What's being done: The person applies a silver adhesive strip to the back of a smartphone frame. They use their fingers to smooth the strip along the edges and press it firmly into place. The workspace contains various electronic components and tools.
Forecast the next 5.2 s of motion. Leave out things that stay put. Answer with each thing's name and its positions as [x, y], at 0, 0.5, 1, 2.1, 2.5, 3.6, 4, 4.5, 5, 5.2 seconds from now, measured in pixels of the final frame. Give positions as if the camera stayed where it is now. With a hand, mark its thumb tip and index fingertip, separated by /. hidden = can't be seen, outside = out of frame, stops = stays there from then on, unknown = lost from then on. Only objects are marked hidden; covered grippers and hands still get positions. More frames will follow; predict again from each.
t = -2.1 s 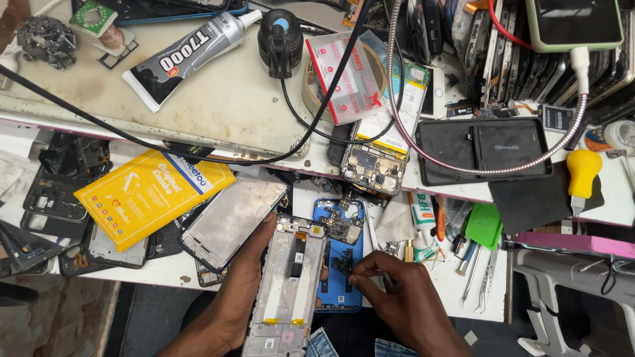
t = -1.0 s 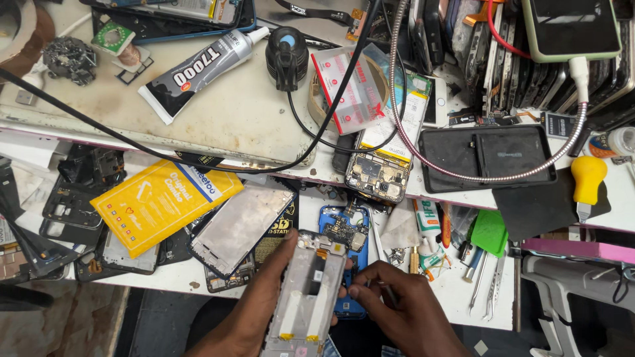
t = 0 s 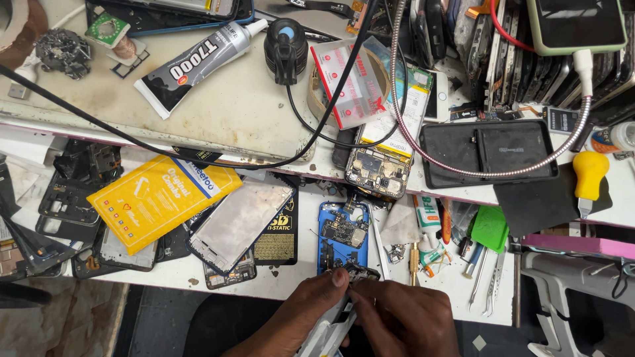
silver smartphone frame: [332, 322] [337, 326] [336, 324] [337, 326] [338, 327] [337, 310] [334, 305] [333, 309] stops
silver screwdriver with pink cap: [396, 308] [404, 311] [408, 302] [408, 302] [408, 304] [395, 314] [381, 311] [381, 313] hidden hidden
left hand: [334, 269]/[360, 293] [346, 285]/[365, 293] [336, 277]/[348, 290] [339, 274]/[354, 308] [340, 276]/[356, 307] [331, 303]/[330, 263] [328, 299]/[325, 252] [305, 258]/[344, 265] [306, 253]/[347, 255] [311, 258]/[354, 264]
right hand: [360, 297]/[360, 287] [360, 299]/[370, 293] [361, 307]/[361, 270] [363, 309]/[361, 277] [362, 308]/[361, 274] [359, 296]/[361, 286] [335, 321]/[357, 278] [352, 311]/[356, 279] [352, 318]/[342, 298] [363, 315]/[361, 294]

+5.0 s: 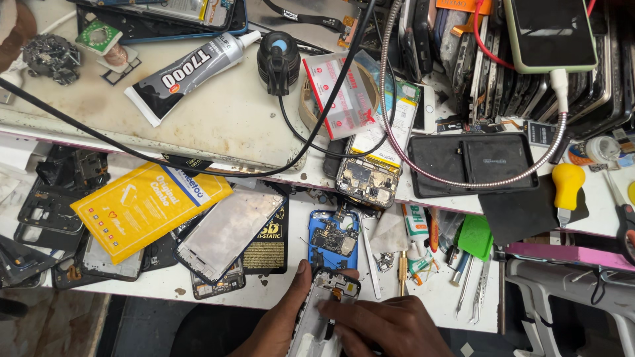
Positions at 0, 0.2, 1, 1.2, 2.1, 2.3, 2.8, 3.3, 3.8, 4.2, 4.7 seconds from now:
silver smartphone frame: [319, 319] [320, 321] [326, 329] [328, 330] [324, 329] [321, 329] [327, 288] [292, 287] [291, 284] [297, 285] [300, 286]
silver screwdriver with pink cap: hidden hidden hidden hidden [406, 304] [396, 300] [424, 299] [364, 337] [366, 328] [367, 320] [373, 323]
left hand: [296, 264]/[336, 265] [301, 268]/[344, 274] [318, 273]/[345, 300] [323, 278]/[346, 308] [320, 275]/[343, 310] [308, 258]/[347, 309] [250, 221]/[324, 245] [209, 232]/[306, 239] [222, 240]/[300, 239] [245, 244]/[301, 240] [251, 257]/[298, 245]
right hand: [341, 328]/[332, 309] [353, 325]/[351, 304] [357, 315]/[353, 296] [354, 314]/[351, 294] [356, 307]/[359, 279] [354, 305]/[356, 278] [380, 276]/[386, 277] outside/[318, 306] outside/[338, 269] [312, 354]/[333, 273] [325, 353]/[342, 279]

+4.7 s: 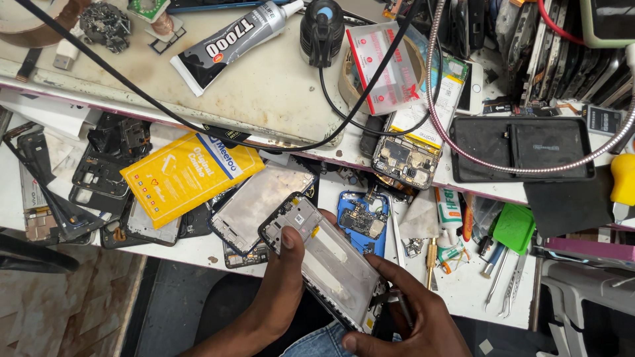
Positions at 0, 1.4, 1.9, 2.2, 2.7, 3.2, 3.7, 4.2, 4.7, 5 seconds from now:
silver smartphone frame: [329, 266] [444, 242] [434, 220] [440, 222] [416, 240] [451, 248] [444, 235] [405, 254] [313, 278] [316, 283]
phone display panel with flex cable: hidden [323, 274] [329, 277] [330, 278] [314, 271] [289, 223] [302, 206] [323, 198] stops
silver screwdriver with pink cap: [402, 309] [529, 281] [516, 283] [509, 283] [494, 285] [509, 316] [495, 331] [447, 342] [401, 340] [512, 283]
left hand: [284, 231]/[329, 224] [311, 213]/[335, 232] [328, 243]/[341, 235] [334, 248]/[348, 240] [311, 233]/[328, 227] [295, 211]/[284, 178] [301, 209]/[283, 177] [313, 215]/[308, 196] [232, 206]/[336, 225] [268, 199]/[343, 220]
right hand: [352, 333]/[371, 263] [474, 301]/[494, 248] [429, 264]/[478, 212] [431, 260]/[483, 213] [456, 291]/[460, 250] [555, 275]/[463, 279] [529, 259]/[448, 251] [468, 270]/[407, 262] [375, 337]/[365, 346] [481, 276]/[481, 279]

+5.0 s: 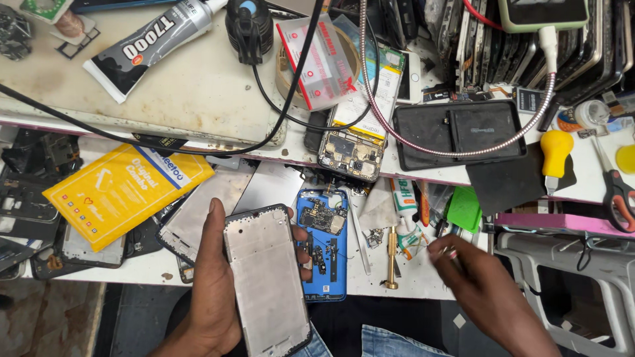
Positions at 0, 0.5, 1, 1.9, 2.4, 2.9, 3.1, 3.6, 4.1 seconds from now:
silver smartphone frame: [268, 283] [274, 284] [277, 285] [283, 289] [344, 299] [350, 310] [352, 308] [351, 301] [351, 302]
silver screwdriver with pink cap: [452, 258] [420, 273] [444, 230] [425, 241] [411, 249] stops
thin flat metal blade: hidden hidden [416, 259] [419, 258] [368, 269] [343, 281] [340, 283] [332, 296] [335, 289]
left hand: [210, 204]/[293, 217] [232, 200]/[300, 226] [236, 201]/[303, 228] [250, 210]/[317, 235] [310, 239]/[378, 250] [311, 243]/[376, 235] [312, 241]/[376, 233] [313, 236]/[371, 225] [310, 230]/[381, 229]
right hand: [434, 255]/[435, 258] [397, 275]/[402, 279] [420, 227]/[423, 231] [421, 258]/[419, 221] [371, 278]/[380, 249] [352, 285]/[356, 267] [348, 287]/[350, 268] [337, 299]/[339, 282] [344, 291]/[340, 276]

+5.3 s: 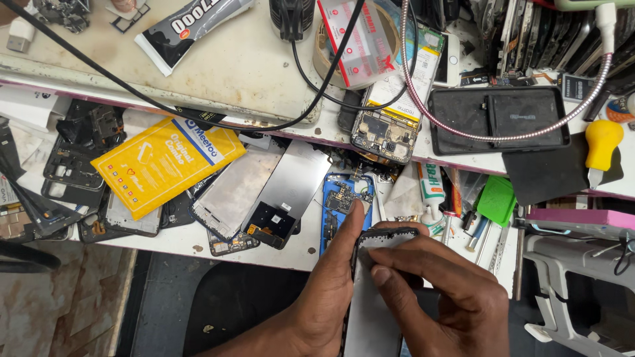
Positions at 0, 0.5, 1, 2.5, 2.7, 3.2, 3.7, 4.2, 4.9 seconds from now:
silver smartphone frame: [377, 299] [376, 298] [372, 288] [363, 283] [364, 282] [361, 277] [350, 265] [343, 248] [338, 232]
thin flat metal blade: [365, 258] [362, 263] [356, 250] [339, 257] [339, 271] [336, 242] [326, 280] [321, 260] [319, 268]
left hand: [347, 209]/[392, 223] [346, 199]/[382, 201] [332, 194]/[409, 222] [317, 162]/[405, 203] [318, 159]/[409, 198] [309, 160]/[397, 194] [294, 139]/[386, 176] [278, 125]/[377, 154] [263, 106]/[370, 136]
right hand: [378, 272]/[376, 251] [378, 279]/[372, 261] [370, 272]/[368, 249] [357, 276]/[350, 255] [354, 283]/[348, 265] [355, 264]/[347, 245] [338, 292]/[331, 274] [346, 274]/[333, 259] [342, 280]/[327, 266]

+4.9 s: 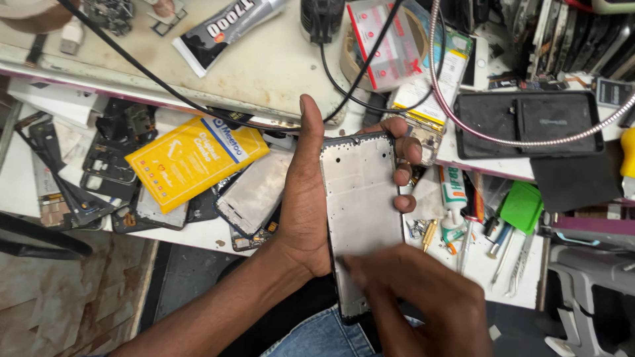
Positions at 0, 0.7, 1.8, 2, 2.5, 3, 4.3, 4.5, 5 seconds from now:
silver smartphone frame: [364, 226] [363, 226] [366, 197] [365, 196] [373, 203] [372, 201] [396, 245] [398, 244] [401, 253]
thin flat metal blade: [342, 262] [338, 268] [349, 275] [349, 270] [353, 295] [352, 263] [372, 201] [369, 255] [394, 183]
left hand: [295, 101]/[400, 132] [293, 96]/[400, 128] [290, 67]/[395, 97] [284, 64]/[395, 94] [303, 72]/[406, 105] [293, 71]/[402, 100] [349, 111]/[464, 153] [355, 114]/[458, 162] [364, 132]/[472, 159]
right hand: [365, 276]/[351, 261] [366, 286]/[351, 268] [383, 289]/[362, 270] [383, 293]/[361, 273] [386, 307]/[357, 287] [380, 277]/[371, 259] [391, 224]/[382, 196] [388, 272]/[378, 248] [406, 199]/[410, 176]

